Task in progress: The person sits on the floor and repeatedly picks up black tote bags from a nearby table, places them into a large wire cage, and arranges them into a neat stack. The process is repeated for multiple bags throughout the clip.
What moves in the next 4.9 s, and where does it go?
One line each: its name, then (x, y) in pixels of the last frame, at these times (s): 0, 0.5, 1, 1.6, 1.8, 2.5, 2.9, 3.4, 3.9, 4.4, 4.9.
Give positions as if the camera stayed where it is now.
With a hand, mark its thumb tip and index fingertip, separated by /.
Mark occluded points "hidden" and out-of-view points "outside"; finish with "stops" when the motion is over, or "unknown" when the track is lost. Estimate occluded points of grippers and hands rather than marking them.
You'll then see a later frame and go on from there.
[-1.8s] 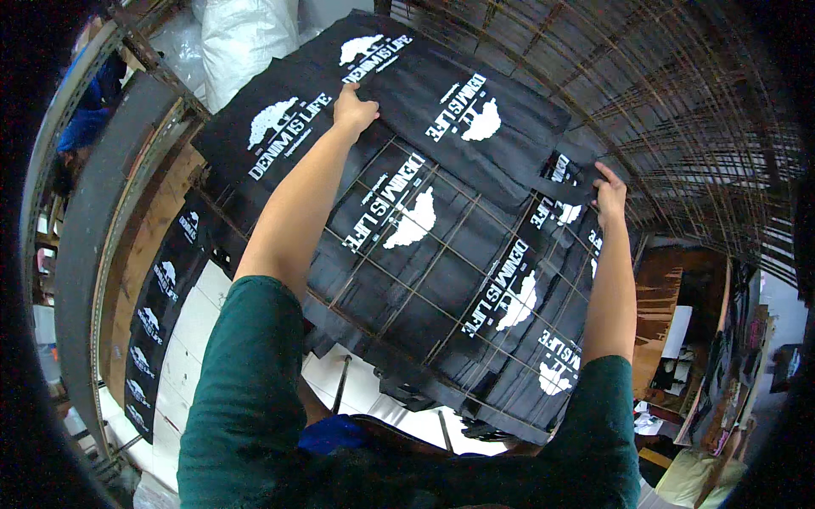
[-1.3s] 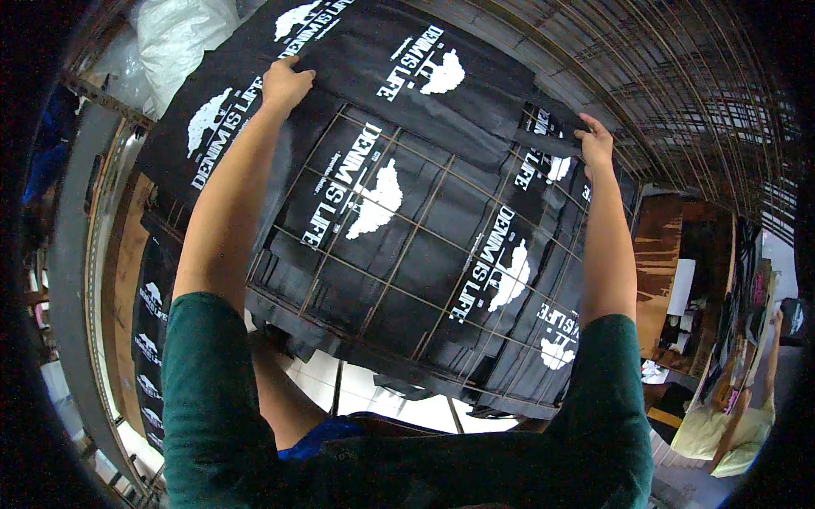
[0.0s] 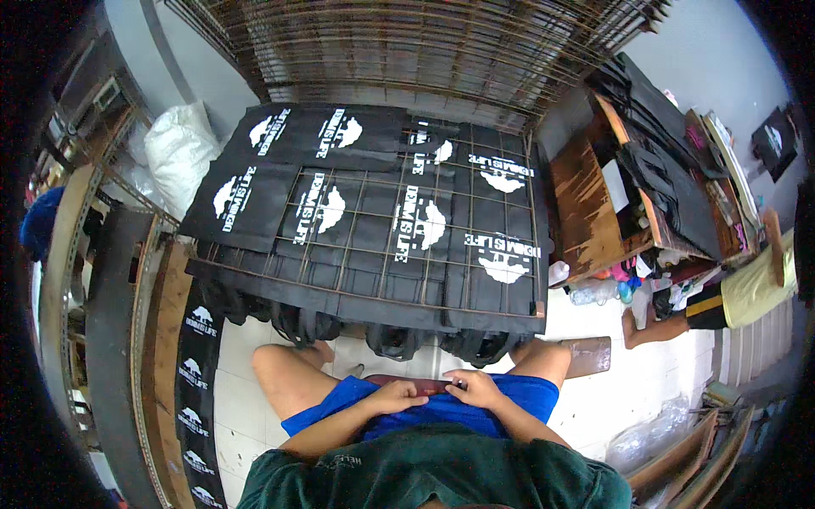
right hand: (452, 386)/(450, 374) (439, 381)/(437, 364) stops

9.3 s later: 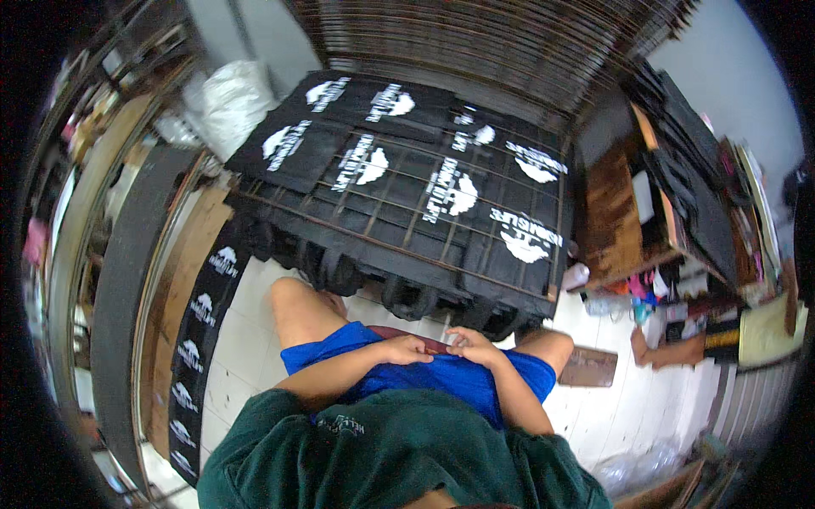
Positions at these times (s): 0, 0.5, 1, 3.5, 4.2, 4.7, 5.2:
left hand: (433, 360)/(418, 360) (442, 357)/(427, 358) (444, 356)/(426, 356) (343, 504)/outside (466, 395)/(455, 379) (465, 387)/(454, 382) (454, 395)/(451, 383)

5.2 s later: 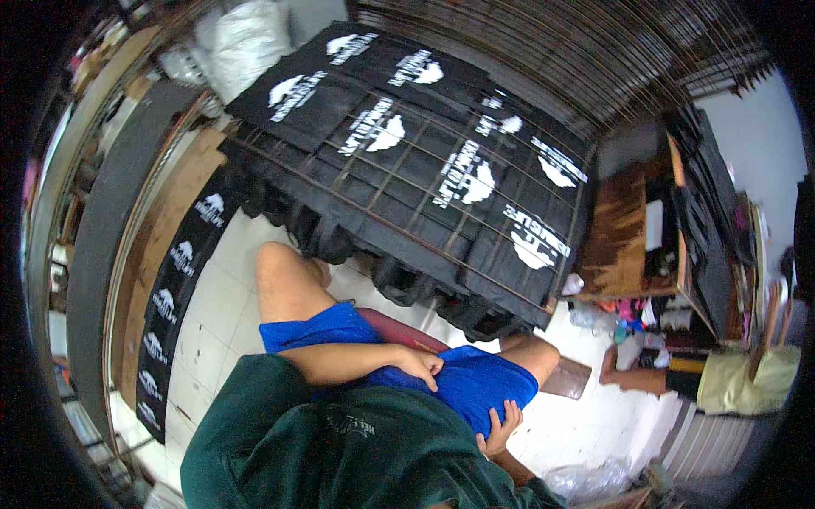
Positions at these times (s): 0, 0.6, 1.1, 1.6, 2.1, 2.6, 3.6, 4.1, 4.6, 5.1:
left hand: (433, 391)/(431, 376) (440, 376)/(431, 373) (439, 373)/(429, 372) (434, 371)/(426, 369) (428, 366)/(425, 363) (429, 363)/(425, 360) (434, 366)/(427, 364) (445, 373)/(437, 369) stops

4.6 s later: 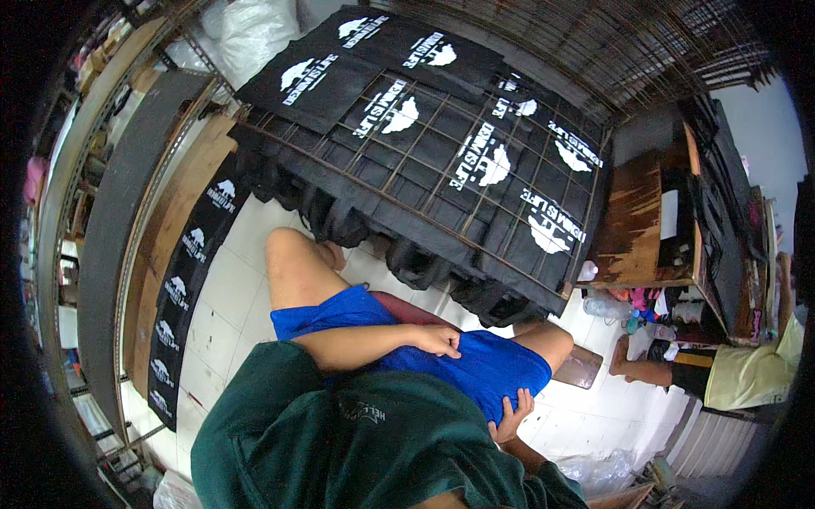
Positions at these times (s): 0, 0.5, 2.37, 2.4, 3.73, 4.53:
black tote bag with white print: hidden hidden (713, 227) (715, 227) (635, 217) (648, 93)
left hand: (460, 359)/(451, 353) (458, 358)/(447, 354) (438, 346)/(432, 343) (442, 346)/(437, 343) (447, 128)/(541, 129) unknown
right hand: (488, 420)/(505, 397) (485, 420)/(501, 399) (729, 263)/(727, 256) (730, 266)/(730, 261) (767, 341)/(764, 201) (578, 271)/(456, 216)

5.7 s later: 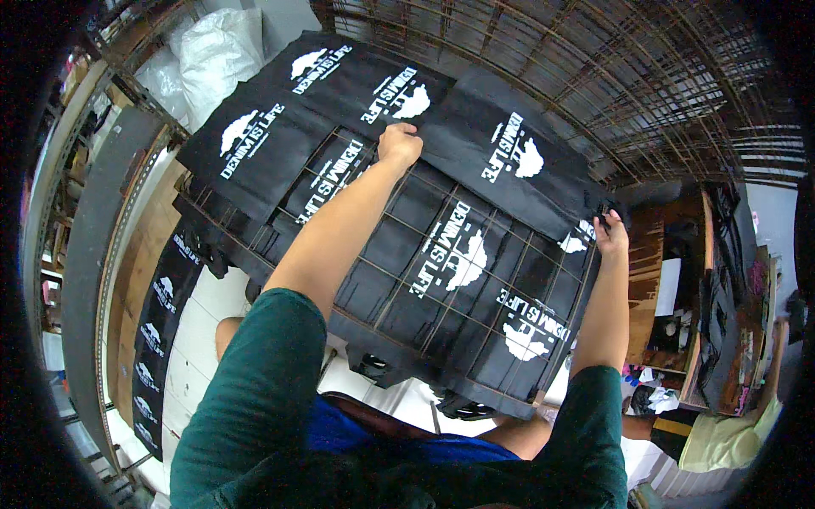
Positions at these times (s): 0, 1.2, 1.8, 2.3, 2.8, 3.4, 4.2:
black tote bag with white print: hidden hidden hidden (707, 325) (672, 420) (241, 286) (301, 213)
left hand: (416, 140)/(414, 129) (412, 144)/(406, 133) (396, 279)/(393, 248) (428, 412)/(433, 386) (524, 425)/(557, 466) (187, 295)/(196, 266) (233, 225)/(224, 216)
right hand: (608, 214)/(610, 209) (590, 220)/(596, 220) (708, 445)/(707, 429) (721, 378)/(717, 368) (747, 411)/(764, 371) (322, 277)/(364, 65) (361, 234)/(392, 209)

